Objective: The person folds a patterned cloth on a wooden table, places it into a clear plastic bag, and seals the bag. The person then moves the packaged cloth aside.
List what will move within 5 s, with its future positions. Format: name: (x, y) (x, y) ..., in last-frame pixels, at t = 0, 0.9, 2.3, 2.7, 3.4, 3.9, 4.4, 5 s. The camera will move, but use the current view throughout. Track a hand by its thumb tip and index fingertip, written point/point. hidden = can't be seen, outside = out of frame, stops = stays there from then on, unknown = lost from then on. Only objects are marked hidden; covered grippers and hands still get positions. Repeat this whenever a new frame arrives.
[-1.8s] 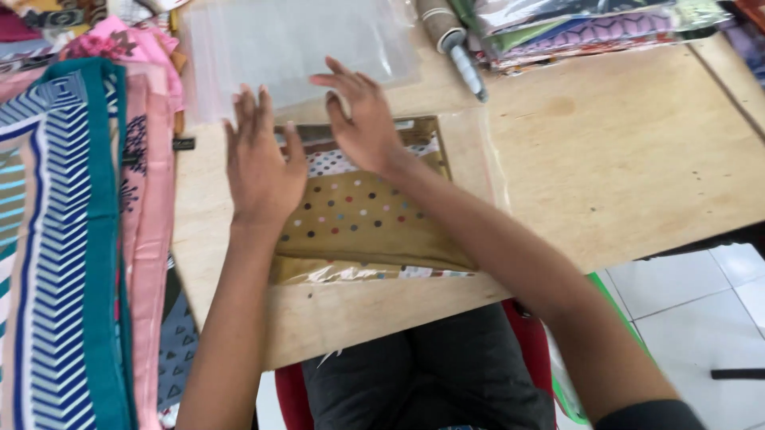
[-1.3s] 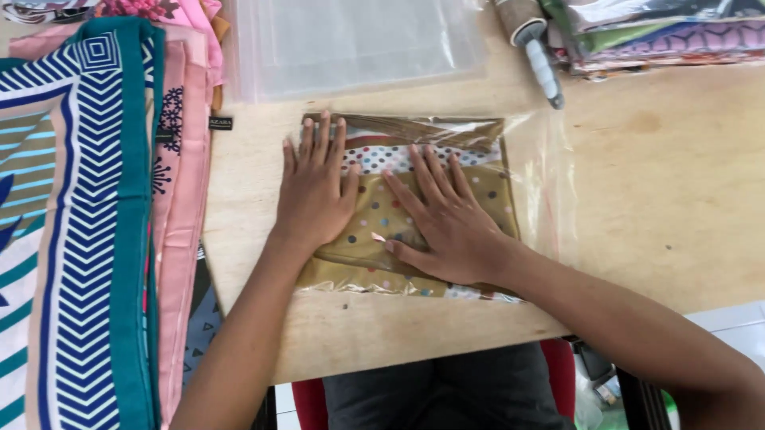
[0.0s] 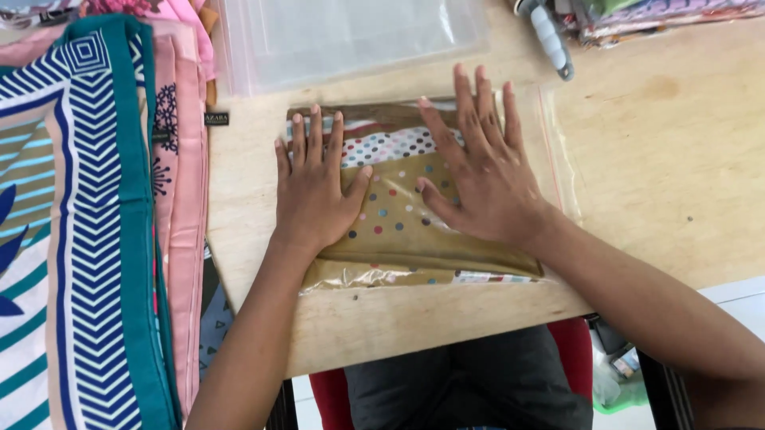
clear zip bag with mustard polka-dot cloth: (424, 195) (375, 211) (370, 188) (372, 201) (376, 186) (381, 192) (383, 195) (379, 199)
left hand: (370, 167)/(339, 113) (331, 188)/(294, 138) (448, 131)/(465, 99) (461, 138)/(468, 106) (480, 90)/(474, 85) (481, 62)/(483, 66) (483, 80)/(479, 77) (482, 85)/(478, 81)
right hand: (413, 178)/(424, 104) (386, 326)/(357, 255) (467, 107)/(474, 63) (481, 105)/(477, 70) (485, 102)/(485, 62) (489, 95)/(494, 95) (490, 93)/(492, 97) (488, 99)/(489, 102)

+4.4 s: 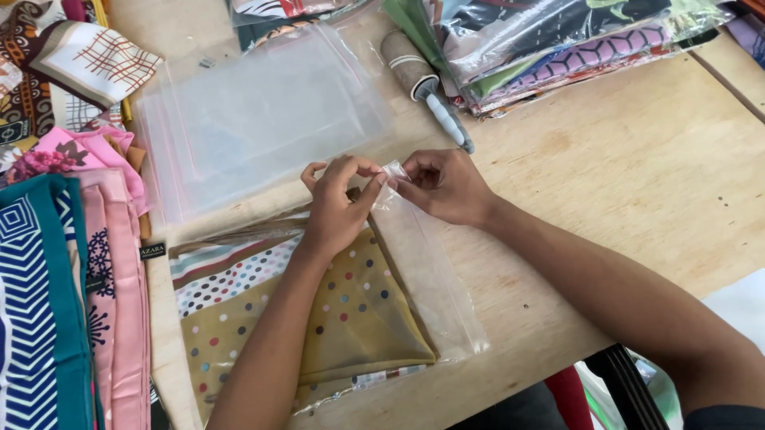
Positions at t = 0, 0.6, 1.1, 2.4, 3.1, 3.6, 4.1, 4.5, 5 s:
left hand: (385, 176)/(382, 173) (386, 180)/(384, 175) (382, 181)/(380, 176) (377, 184)/(376, 182) (378, 182)/(376, 180) (387, 192)/(381, 187) (379, 186)/(373, 186) stops
right hand: (397, 184)/(401, 185) (395, 190)/(398, 192) (399, 190)/(398, 191) (396, 198)/(401, 196) (398, 200)/(404, 200) (394, 202)/(400, 200) (396, 211)/(415, 216) (395, 209)/(427, 221) (404, 219)/(432, 226)

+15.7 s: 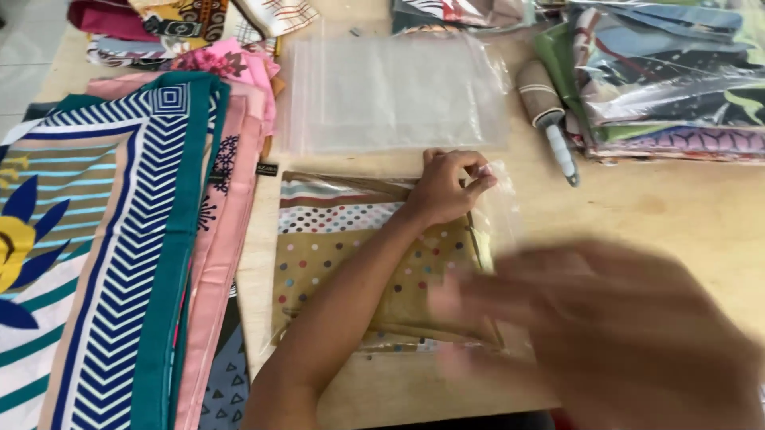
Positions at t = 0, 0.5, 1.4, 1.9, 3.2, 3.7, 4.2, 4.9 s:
left hand: (497, 179)/(489, 179) (496, 179)/(491, 174) (484, 169)/(481, 170) (484, 157)/(485, 163) (475, 155)/(476, 163) (475, 156)/(475, 165) (474, 154)/(472, 163) (481, 161)/(477, 170)
right hand: (484, 285)/(457, 288) (506, 186)/(505, 195) (504, 206)/(535, 222) (490, 242)/(528, 260) (505, 252)/(532, 269) (498, 258)/(531, 268) (495, 253)/(525, 264) (501, 276)/(521, 306)

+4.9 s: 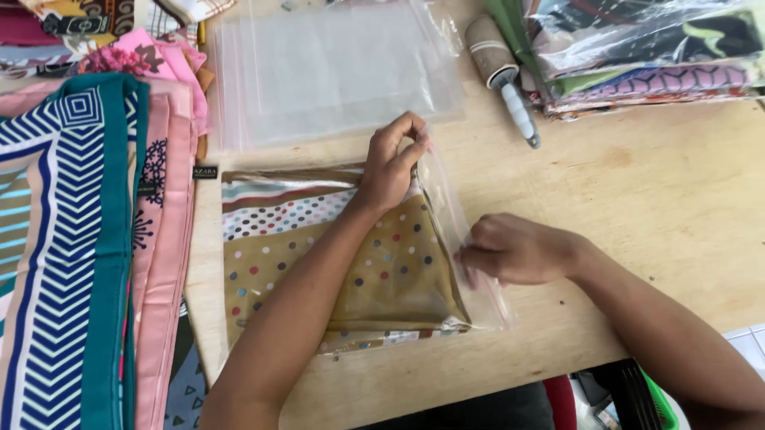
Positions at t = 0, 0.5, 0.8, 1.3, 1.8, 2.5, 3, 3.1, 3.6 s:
left hand: (427, 134)/(426, 144) (429, 135)/(429, 145) (429, 137)/(429, 144) (426, 134)/(427, 144) (425, 133)/(425, 141) (427, 134)/(427, 142) (422, 129)/(425, 139) (424, 128)/(426, 137) (430, 147)/(434, 120)
right hand: (461, 255)/(486, 283) (465, 297)/(495, 326) (479, 312)/(498, 331) (495, 330)/(514, 334) (491, 330)/(517, 317) (487, 323)/(515, 316) (472, 284)/(479, 284) (463, 239)/(470, 251) (447, 219)/(470, 231)

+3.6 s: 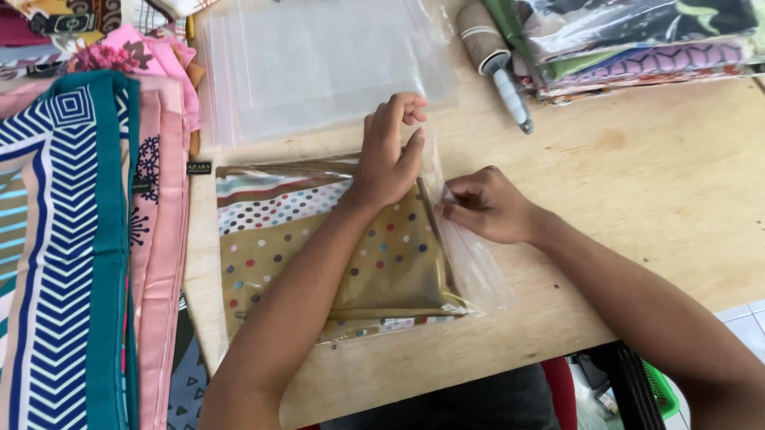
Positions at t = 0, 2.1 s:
left hand: (422, 135)/(425, 108) (534, 96)/(547, 30)

